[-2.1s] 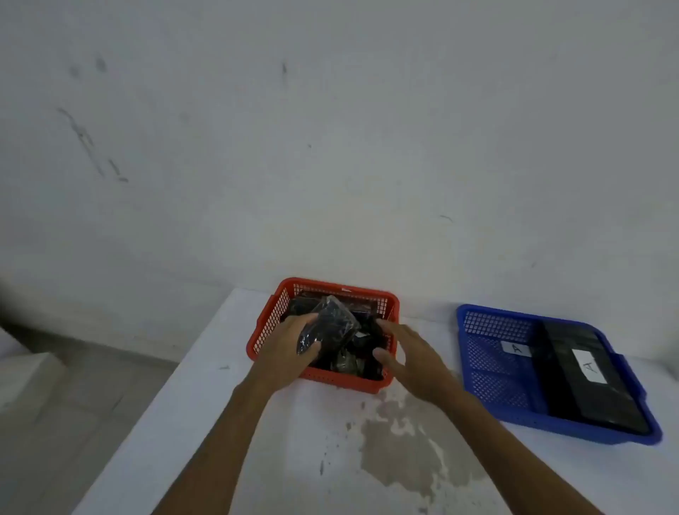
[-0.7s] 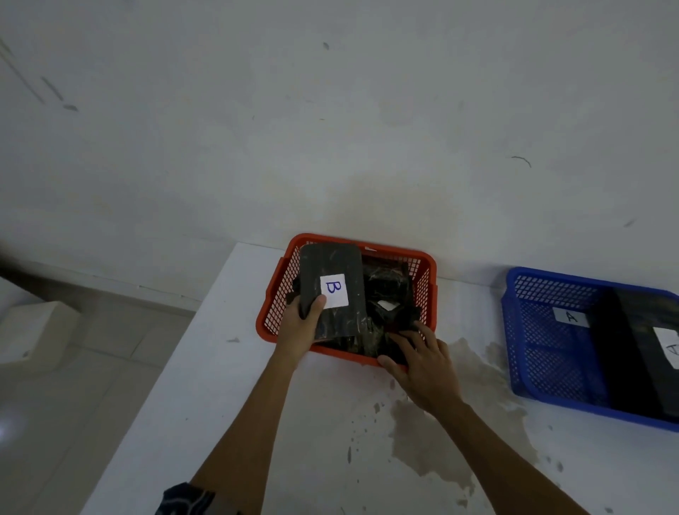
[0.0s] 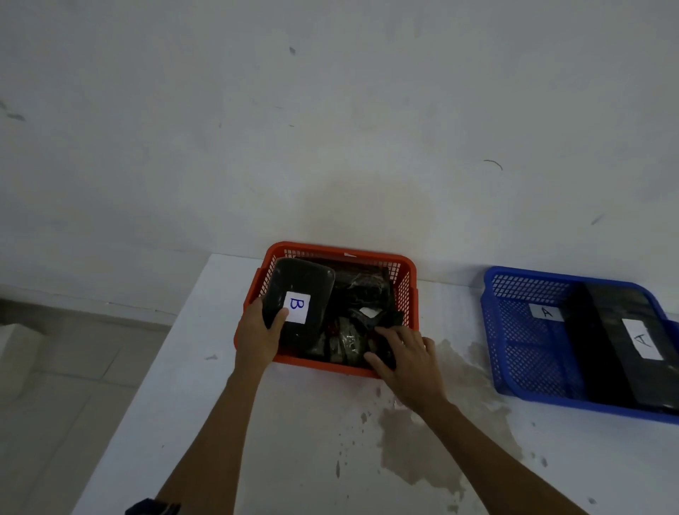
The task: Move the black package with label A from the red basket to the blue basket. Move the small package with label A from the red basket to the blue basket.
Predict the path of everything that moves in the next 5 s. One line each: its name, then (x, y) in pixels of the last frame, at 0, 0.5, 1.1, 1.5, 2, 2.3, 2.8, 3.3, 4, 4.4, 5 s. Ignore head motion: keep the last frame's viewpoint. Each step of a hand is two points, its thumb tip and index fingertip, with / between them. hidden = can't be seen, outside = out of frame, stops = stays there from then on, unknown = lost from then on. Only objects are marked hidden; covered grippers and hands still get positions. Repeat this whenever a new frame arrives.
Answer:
large flat black package labeled B: (297, 304) (283, 308) (282, 308) (282, 305) (284, 308) stops
long black package labeled A: (345, 270) (345, 270) (345, 270) (337, 258) (339, 259) (354, 255) (451, 277) (543, 331) (535, 338) stops
left hand: (287, 308)/(272, 301) (271, 315)/(243, 296) (271, 313)/(242, 294) (269, 313)/(240, 292) (270, 313)/(239, 292) (272, 314)/(240, 292) (362, 316)/(356, 298) (427, 348)/(400, 316) (386, 331)/(378, 315) (304, 335)/(274, 305) (347, 326)/(338, 301)
right hand: (370, 351)/(380, 332) (366, 305)/(377, 273) (368, 304)/(364, 269) (376, 258)/(375, 243) (374, 258)/(378, 242) (399, 250)/(399, 244) (502, 308)/(487, 309) (587, 358)/(575, 356) (516, 338)/(512, 325) (374, 343)/(388, 311) (374, 321)/(392, 294)

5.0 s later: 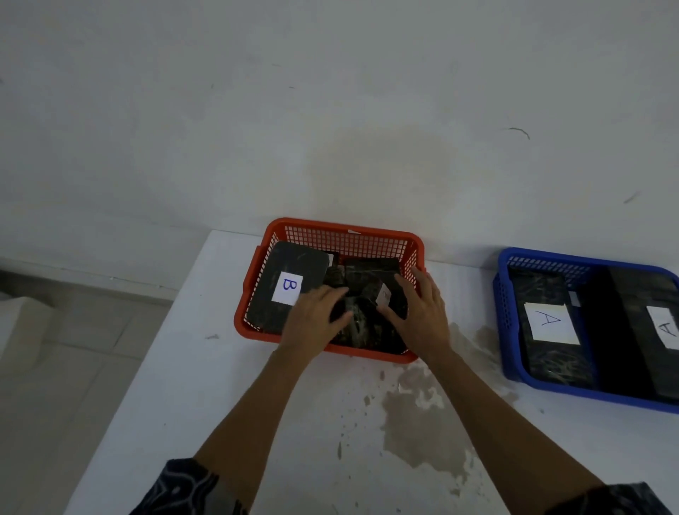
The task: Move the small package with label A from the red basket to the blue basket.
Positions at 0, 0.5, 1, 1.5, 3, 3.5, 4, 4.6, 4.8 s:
small clear-wrapped package labeled A: (355, 321) (346, 303) (341, 305) (335, 291) (565, 358) stops
small olive package labeled A: hidden (362, 330) (362, 330) (362, 330) (362, 330) (365, 331) (364, 330) (419, 307) (489, 299)
small rounded black package labeled B: (380, 297) (380, 297) (369, 296) stops
left hand: (351, 309)/(341, 283) (351, 308)/(346, 296) (333, 290)/(339, 294) (335, 298)/(313, 265) (419, 321)/(412, 296) (354, 329)/(349, 317) (358, 335)/(354, 324) (403, 288)/(403, 282) (425, 287)/(411, 275)
right hand: (379, 304)/(399, 276) (382, 298)/(399, 276) (385, 296)/(398, 278) (385, 297)/(399, 279) (584, 361)/(604, 357) (403, 335)/(424, 303) (399, 337)/(414, 307) (429, 301)/(429, 288) (506, 297)/(506, 291)

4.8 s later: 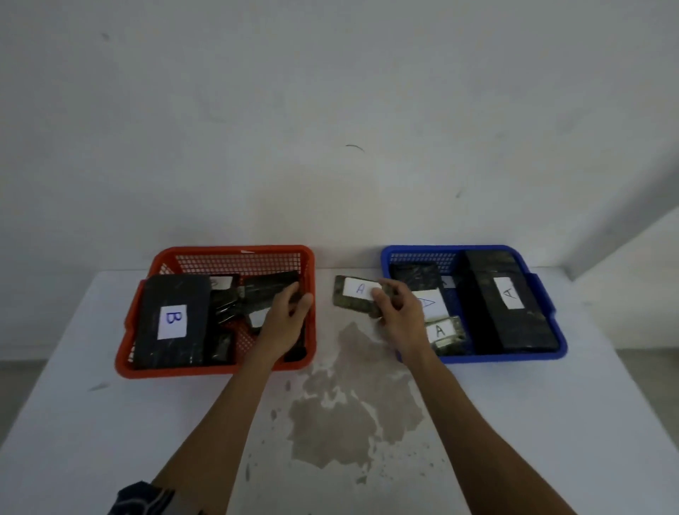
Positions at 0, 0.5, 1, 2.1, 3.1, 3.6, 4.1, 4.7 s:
small olive package labeled A: (360, 293) (414, 273) stops
medium black package labeled A: (269, 286) (269, 286) (269, 286) (269, 286) (275, 287) (268, 270) (263, 279) (269, 269)
left hand: (309, 293)/(301, 284) (319, 309)/(305, 287) (293, 310)/(295, 300) (292, 338)/(287, 332) (258, 280)/(251, 277) (253, 261)/(256, 257) (249, 274)/(244, 261) (249, 275)/(247, 267)
right hand: (376, 289)/(377, 284) (429, 271)/(437, 266) (393, 264)/(401, 254) (304, 313)/(307, 305) (307, 287)/(307, 283) (308, 287)/(305, 285) (306, 286)/(304, 286) (306, 285)/(310, 280)

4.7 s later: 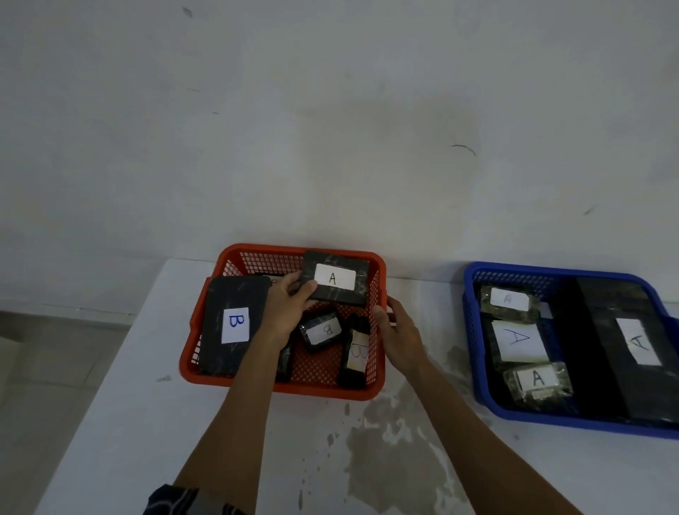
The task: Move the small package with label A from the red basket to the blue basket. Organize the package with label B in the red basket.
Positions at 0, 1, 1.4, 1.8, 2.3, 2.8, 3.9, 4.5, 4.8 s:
large flat black package labeled B: (236, 325) (236, 325) (240, 322) (244, 321) (307, 306) (344, 268) (332, 289) stops
medium black package labeled A: (335, 277) (527, 348) stops
narrow black package labeled B: hidden hidden (285, 312) (285, 312) (285, 312) (285, 312) (259, 327) (264, 327) (266, 326)
small rounded black package labeled B: (321, 330) (321, 330) (321, 330) (321, 330) (321, 330) (321, 330) (320, 347) stops
left hand: (315, 284)/(312, 273) (354, 317)/(354, 304) (242, 325)/(219, 299) (234, 325)/(218, 299) (268, 285)/(262, 267) (312, 321)/(311, 305) (285, 317)/(285, 295) (263, 335)/(260, 302) (258, 343)/(255, 304)
right hand: (376, 303)/(379, 294) (555, 354)/(584, 349) (380, 325)/(391, 304) (248, 336)/(269, 322) (329, 284)/(327, 271) (372, 263)/(387, 240) (332, 302)/(345, 287) (331, 310)/(342, 299) (333, 317)/(345, 306)

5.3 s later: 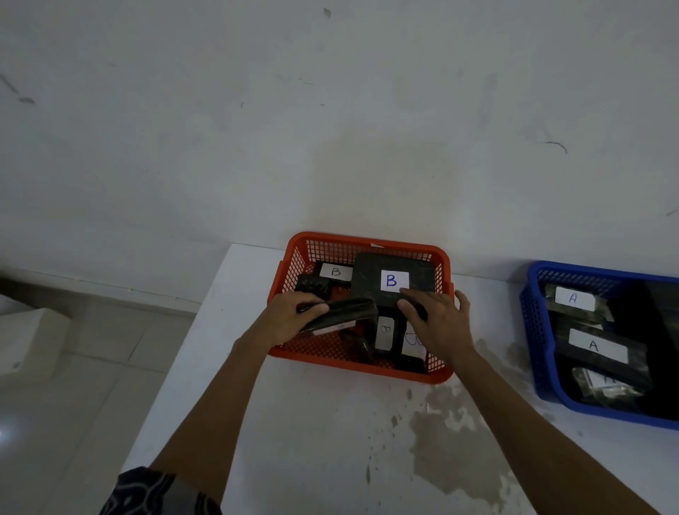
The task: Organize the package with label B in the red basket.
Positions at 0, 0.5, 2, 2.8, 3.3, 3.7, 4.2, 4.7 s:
small square black package labeled A: (356, 344) (356, 344) (358, 341) (431, 321) (592, 364) (595, 377) stops
tiny black package labeled B: (312, 286) (312, 286) (312, 286) (312, 286) (312, 286) (312, 286) (317, 294) (327, 298)
left hand: (324, 306)/(329, 306) (331, 316)/(332, 308) (340, 330)/(332, 332) (362, 311)/(366, 307) (385, 326)/(387, 317) (329, 303)/(333, 295) (327, 302)/(327, 287) (322, 275)/(326, 278)
right hand: (406, 299)/(408, 292) (383, 307)/(386, 304) (360, 352)/(365, 346) (439, 322)/(437, 306) (597, 367)/(610, 362) (475, 331)/(483, 314) (395, 327)/(400, 310) (393, 327)/(399, 316)

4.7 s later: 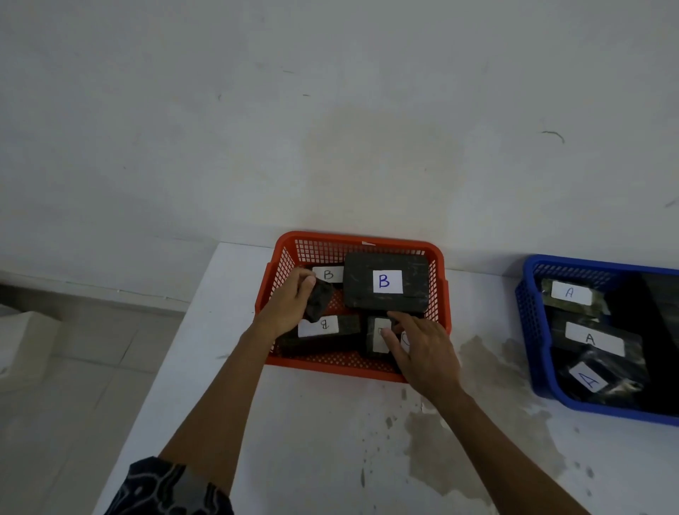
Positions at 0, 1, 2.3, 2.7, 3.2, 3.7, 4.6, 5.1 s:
large flat black package labeled B: (386, 281) (386, 281) (386, 281) (387, 282) (372, 286) (386, 282) stops
tiny black package labeled B: (317, 298) (327, 316) (327, 316) (325, 317) (323, 317) (322, 318) (322, 318) hidden
short black package labeled B: (328, 275) (328, 275) (328, 275) (328, 275) (328, 275) (328, 274) (321, 272) (307, 273)
left hand: (312, 275)/(316, 278) (328, 304)/(331, 301) (341, 289)/(336, 277) (360, 281)/(345, 277) (345, 295)/(330, 282) (331, 282)/(323, 258) (327, 278)/(314, 261) (346, 282)/(336, 276)
right hand: (385, 328)/(392, 315) (369, 380)/(376, 360) (410, 326)/(416, 313) (410, 332)/(416, 311) stops

